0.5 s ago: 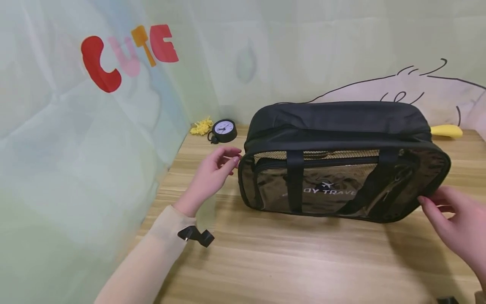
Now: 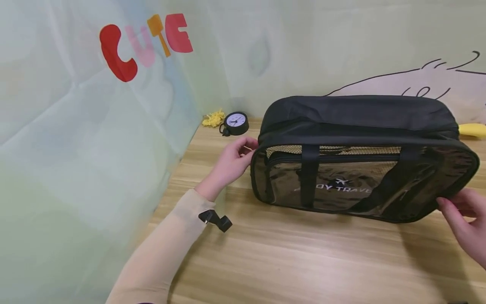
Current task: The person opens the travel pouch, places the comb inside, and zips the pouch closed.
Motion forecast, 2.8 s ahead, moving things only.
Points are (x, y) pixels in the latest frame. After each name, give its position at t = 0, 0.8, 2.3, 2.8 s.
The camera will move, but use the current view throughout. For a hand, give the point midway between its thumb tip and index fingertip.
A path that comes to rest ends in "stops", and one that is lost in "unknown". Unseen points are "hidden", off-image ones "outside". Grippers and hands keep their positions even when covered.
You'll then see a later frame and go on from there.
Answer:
left hand: (249, 149) (251, 152) (244, 132) unknown

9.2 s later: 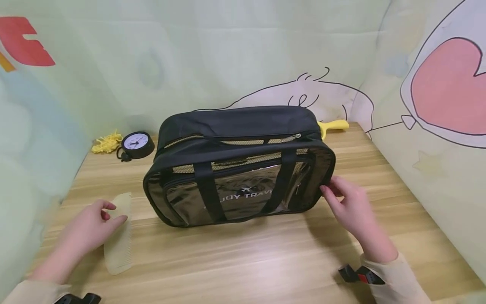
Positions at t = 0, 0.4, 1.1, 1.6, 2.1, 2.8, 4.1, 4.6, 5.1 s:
pale translucent comb: (118, 233) (118, 233) (109, 236) (121, 211) (105, 156) (200, 114) (243, 138) hidden hidden
left hand: (114, 209) (118, 210) (112, 213) (112, 210) (92, 165) (176, 118) (224, 134) (239, 128) unknown

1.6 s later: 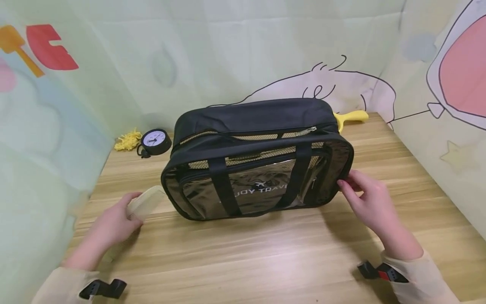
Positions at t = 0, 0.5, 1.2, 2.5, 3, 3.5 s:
pale translucent comb: (143, 205) (126, 154) (213, 110) (257, 133) hidden hidden
left hand: (134, 204) (115, 162) (190, 115) (237, 130) (252, 123) unknown

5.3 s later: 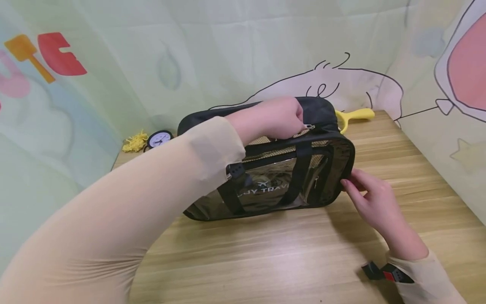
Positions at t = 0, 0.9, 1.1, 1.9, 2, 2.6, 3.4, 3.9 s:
left hand: (289, 130) (271, 122) (263, 119) (210, 112) (204, 113) (177, 123) (143, 150) unknown

